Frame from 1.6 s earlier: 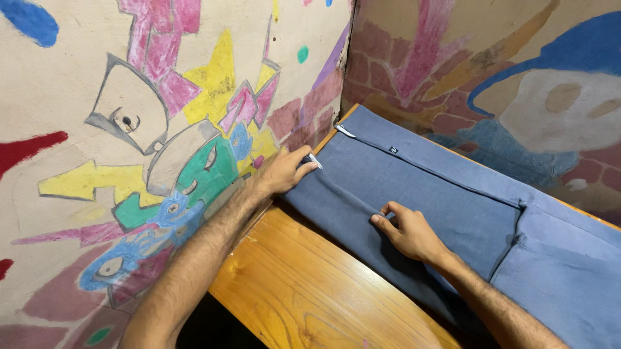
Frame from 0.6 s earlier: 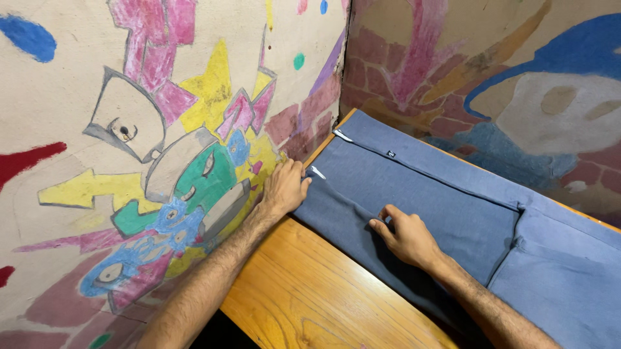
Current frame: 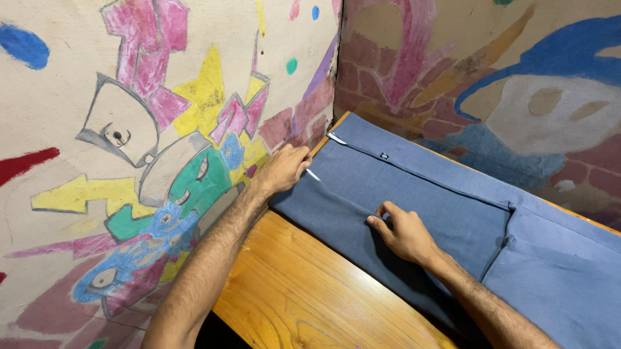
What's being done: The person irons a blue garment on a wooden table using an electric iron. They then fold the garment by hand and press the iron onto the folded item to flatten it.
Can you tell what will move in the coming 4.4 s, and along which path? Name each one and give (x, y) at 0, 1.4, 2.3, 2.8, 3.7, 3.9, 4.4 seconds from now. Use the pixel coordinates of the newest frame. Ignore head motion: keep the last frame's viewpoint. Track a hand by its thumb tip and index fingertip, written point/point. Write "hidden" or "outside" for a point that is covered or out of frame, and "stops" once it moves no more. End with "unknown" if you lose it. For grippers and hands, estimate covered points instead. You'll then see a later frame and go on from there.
blue garment: (471, 238) (478, 238) (479, 240) (480, 241) (459, 253) (450, 250) (459, 246)
left hand: (309, 163)/(309, 160) (369, 244)/(361, 201) (363, 228)/(352, 195) (364, 247)/(346, 192) (529, 247)/(504, 225) (540, 244)/(506, 229) (538, 258)/(521, 237)
right hand: (370, 220)/(380, 220) (401, 251)/(405, 255) (441, 261)/(452, 264) (446, 261)/(459, 254) outside outside outside

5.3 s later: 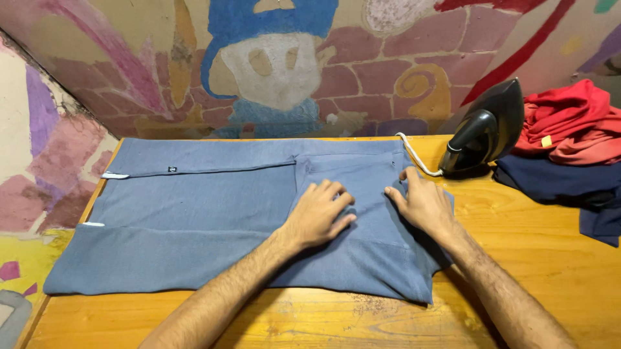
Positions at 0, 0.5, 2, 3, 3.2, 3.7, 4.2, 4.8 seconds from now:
blue garment: (267, 213) (277, 209) (277, 212) (282, 213) (279, 213) (277, 212) (275, 210) (275, 207)
left hand: (353, 221)/(350, 205) (407, 310)/(404, 293) (272, 241)/(266, 234) (218, 236)/(211, 228) (212, 229)/(206, 224) (183, 226)/(180, 217) (136, 222)/(127, 219) (130, 222)/(115, 211)
right hand: (388, 192)/(405, 179) (418, 287)/(421, 259) (336, 263)/(335, 228) (302, 259)/(296, 238) (281, 261)/(275, 241) (272, 263)/(264, 240) (196, 262)/(187, 250) (199, 270)/(187, 247)

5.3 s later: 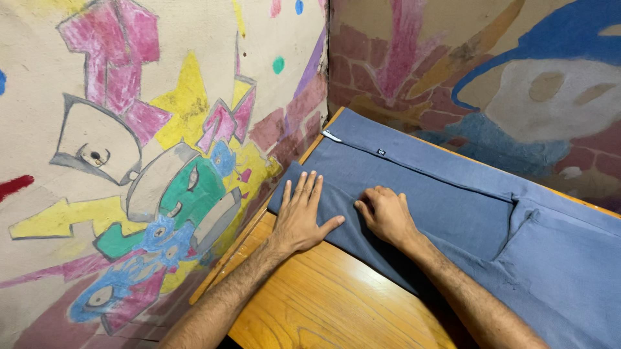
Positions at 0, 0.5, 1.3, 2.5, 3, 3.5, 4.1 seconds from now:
blue garment: (471, 238) (472, 237) (466, 236) (455, 245) stops
left hand: (342, 220)/(317, 175) (343, 232)/(320, 177) (424, 282)/(429, 248) outside outside outside outside
right hand: (357, 205)/(363, 203) (363, 202)/(369, 199) (509, 258)/(513, 243) outside outside outside outside

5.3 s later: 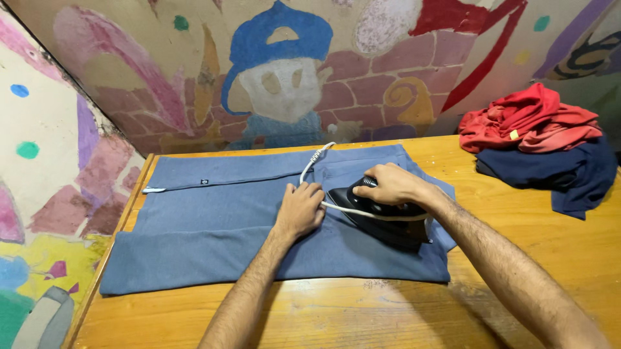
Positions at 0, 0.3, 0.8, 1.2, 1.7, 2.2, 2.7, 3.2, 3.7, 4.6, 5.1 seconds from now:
black electric iron with white cord: (380, 213) (372, 207) (379, 206) (410, 214) (441, 213) (374, 195) (407, 190) (444, 201) (387, 241) (415, 260) (456, 252)
left hand: (322, 207)/(321, 197) (321, 214)/(323, 198) (324, 213)/(325, 197) (327, 214)/(330, 197) (336, 200)/(333, 189) (331, 202)/(328, 182) (331, 205)/(338, 182) (331, 180)/(334, 173) (329, 203)/(330, 200) (344, 236)/(341, 219) (356, 233)/(355, 218)
right hand: (356, 192)/(370, 190) (350, 182)/(364, 180) (359, 176)/(376, 174) (392, 179)/(414, 179) (417, 178)/(437, 178) (354, 170)/(369, 164) (389, 158)/(408, 158) (423, 165)/(446, 166) (363, 227)/(375, 214) (390, 247)/(406, 234) (433, 224)/(457, 218)

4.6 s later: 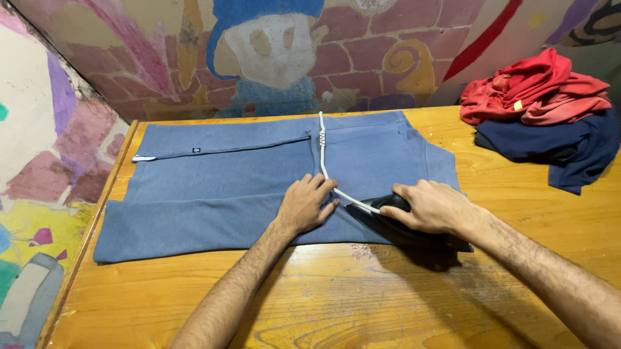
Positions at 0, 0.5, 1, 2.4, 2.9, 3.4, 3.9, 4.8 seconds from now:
black electric iron with white cord: (408, 225) (448, 218) (457, 152) (333, 222) (372, 218) (387, 211) (265, 232) (279, 216)
left hand: (337, 201)/(334, 184) (349, 199)/(349, 184) (380, 211)/(383, 185) (267, 235)/(261, 205) (267, 233)/(261, 205) (222, 233)/(220, 219) (203, 235)/(194, 206) (206, 243)/(193, 207)
right hand: (383, 211)/(399, 199) (427, 188)/(451, 183) (454, 136)/(470, 119) (310, 205)/(330, 193) (352, 202)/(373, 188) (365, 201)/(381, 179) (242, 233)/(257, 209) (253, 199)/(277, 183)

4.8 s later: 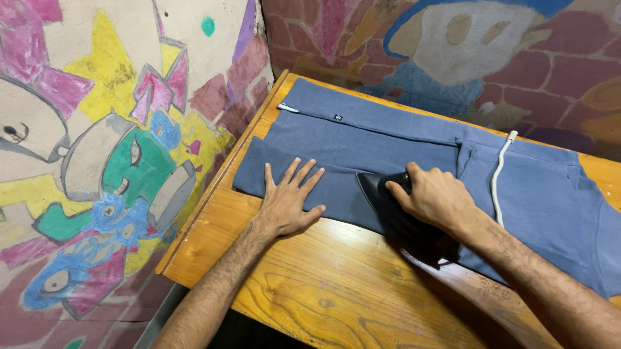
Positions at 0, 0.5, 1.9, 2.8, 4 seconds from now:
black electric iron with white cord: (408, 213) (437, 217) (343, 170) (291, 162) (379, 199)
left hand: (321, 209)/(319, 170) (283, 180)/(285, 158) (239, 166)/(240, 150) (241, 186)/(247, 154) (258, 181)/(259, 166)
right hand: (390, 186)/(415, 178) (414, 194)/(440, 187) (320, 150)/(342, 139) (266, 144)/(287, 132) (352, 174)/(374, 163)

